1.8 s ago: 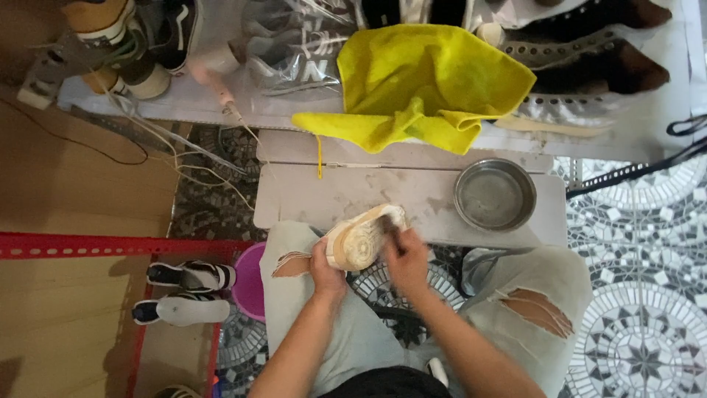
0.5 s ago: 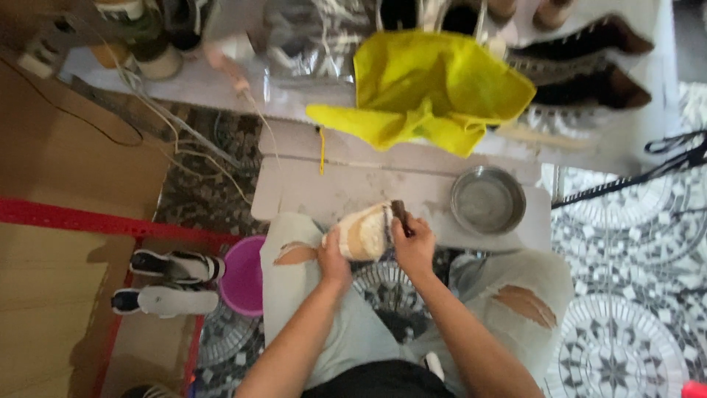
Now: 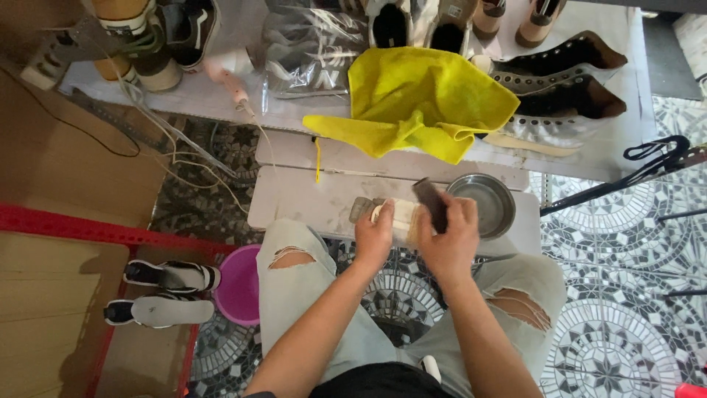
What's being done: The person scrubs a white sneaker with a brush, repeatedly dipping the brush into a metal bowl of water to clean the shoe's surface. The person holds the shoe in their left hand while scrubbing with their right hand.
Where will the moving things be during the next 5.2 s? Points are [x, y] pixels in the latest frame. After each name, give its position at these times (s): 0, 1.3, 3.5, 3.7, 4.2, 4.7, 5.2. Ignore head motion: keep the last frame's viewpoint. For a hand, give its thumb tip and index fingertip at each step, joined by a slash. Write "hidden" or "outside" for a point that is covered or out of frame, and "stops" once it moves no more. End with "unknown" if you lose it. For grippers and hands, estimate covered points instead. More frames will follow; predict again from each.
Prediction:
white sneaker with tan sole: [395, 220] [387, 220] [386, 218] [382, 218] [376, 242] stops
dark brown scrub brush: [432, 205] [422, 221] hidden [353, 324] [432, 233] [379, 260] [380, 262]
left hand: [393, 200]/[394, 211] [369, 201]/[374, 212] [376, 208]/[371, 201] [361, 199]/[366, 201] [359, 239]/[359, 241] [351, 249]/[354, 250] [349, 247]/[354, 248]
right hand: [423, 209]/[441, 195] [422, 223]/[426, 212] unknown

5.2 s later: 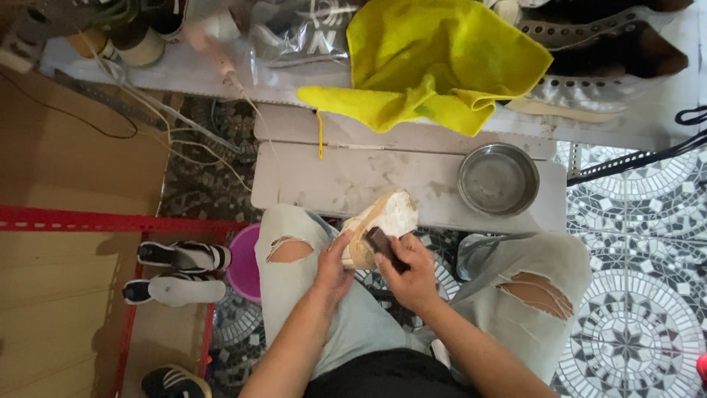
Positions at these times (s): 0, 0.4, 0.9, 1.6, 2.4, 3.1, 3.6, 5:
white sneaker with tan sole: [378, 227] [369, 230] [367, 225] [361, 229] [359, 231] [363, 231] stops
dark brown scrub brush: [384, 249] [406, 217] [412, 201] [399, 203] [395, 200] [406, 205] [408, 205] [413, 203]
left hand: [352, 231]/[359, 229] [343, 226]/[351, 227] [337, 226]/[347, 224] [336, 224]/[346, 222] [335, 227]/[346, 225] [332, 226]/[343, 223] [329, 227]/[338, 224] [333, 223]/[343, 221]
right hand: [383, 244]/[390, 245] [397, 223]/[403, 235] [403, 208]/[407, 215] [402, 201]/[405, 208] [399, 200]/[401, 203] [404, 203]/[406, 214] [400, 214]/[402, 221] [404, 205]/[408, 207]

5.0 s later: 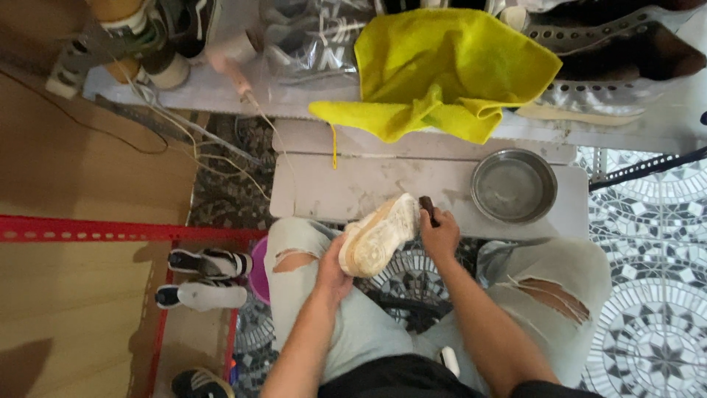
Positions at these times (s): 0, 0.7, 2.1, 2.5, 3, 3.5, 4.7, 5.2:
dark brown scrub brush: [429, 211] [383, 235] [391, 248] [426, 214] [431, 214] [425, 206] [391, 232] [411, 224]
right hand: [420, 213]/[424, 215] [385, 232]/[393, 230] [390, 246]/[398, 245] [418, 214]/[424, 217] [422, 210]/[430, 211] [415, 212]/[418, 220] [380, 242]/[389, 242] [398, 230]/[405, 234]

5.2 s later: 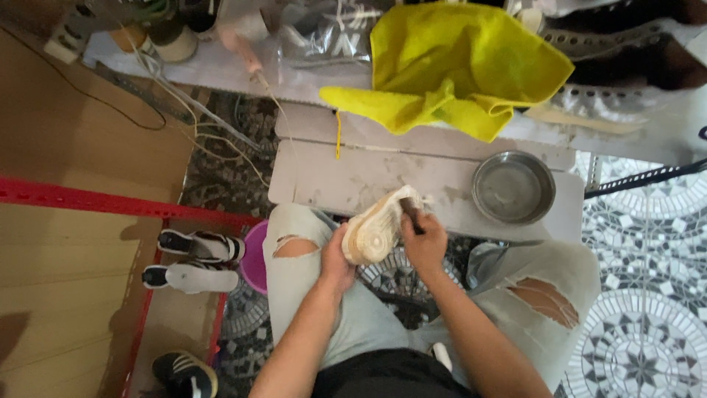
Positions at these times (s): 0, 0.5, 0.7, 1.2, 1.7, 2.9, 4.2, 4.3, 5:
dark brown scrub brush: [412, 216] [420, 208] [415, 207] [411, 208] [402, 212] [404, 223] [421, 206] [396, 231] [418, 213]
left hand: [347, 222]/[357, 224] [346, 223]/[354, 224] [344, 223]/[354, 223] [344, 222]/[354, 221] [343, 223]/[355, 223] [363, 228]/[363, 234] [360, 223]/[358, 232] [360, 220]/[359, 230] [355, 212]/[359, 218]
right hand: [399, 220]/[405, 225] [414, 210]/[419, 213] [418, 206]/[421, 207] [413, 208]/[413, 209] [403, 215]/[407, 219] [402, 219]/[409, 221] [414, 206]/[419, 218] [393, 229]/[402, 233] [410, 218]/[415, 214]

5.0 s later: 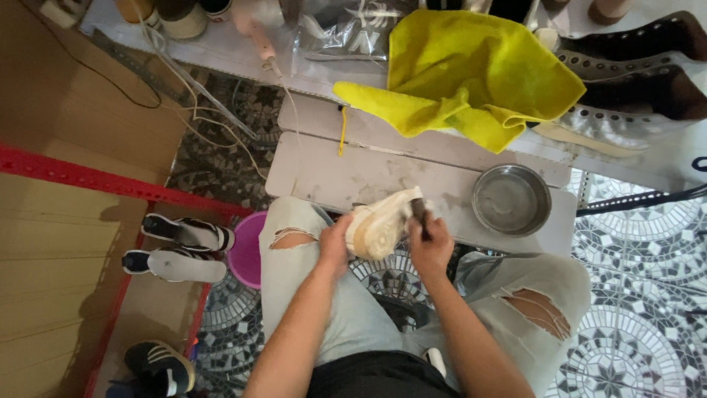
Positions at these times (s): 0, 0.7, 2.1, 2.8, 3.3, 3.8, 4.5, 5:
dark brown scrub brush: [421, 218] [423, 209] [384, 221] [423, 203] [422, 207] [402, 212] [422, 205] [422, 203]
right hand: [413, 223]/[418, 219] [422, 211]/[419, 223] [388, 227]/[391, 234] [415, 214]/[416, 219] [415, 210]/[424, 207] [410, 211]/[411, 213] [416, 207]/[415, 212] [417, 210]/[418, 211]

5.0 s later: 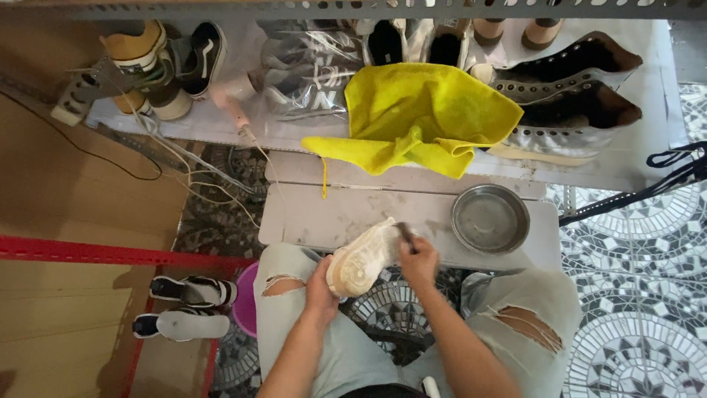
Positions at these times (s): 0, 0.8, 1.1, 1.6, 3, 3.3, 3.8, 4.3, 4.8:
dark brown scrub brush: [407, 237] [401, 236] [400, 236] [391, 243] [388, 256] [390, 249] [368, 276] [404, 235] [414, 241]
right hand: [402, 244]/[404, 245] [394, 243]/[403, 255] [393, 244]/[403, 256] [389, 246]/[394, 252] [378, 270]/[384, 266] [381, 257]/[391, 266] [367, 273]/[377, 276] [399, 242]/[403, 255] [411, 247]/[416, 259]

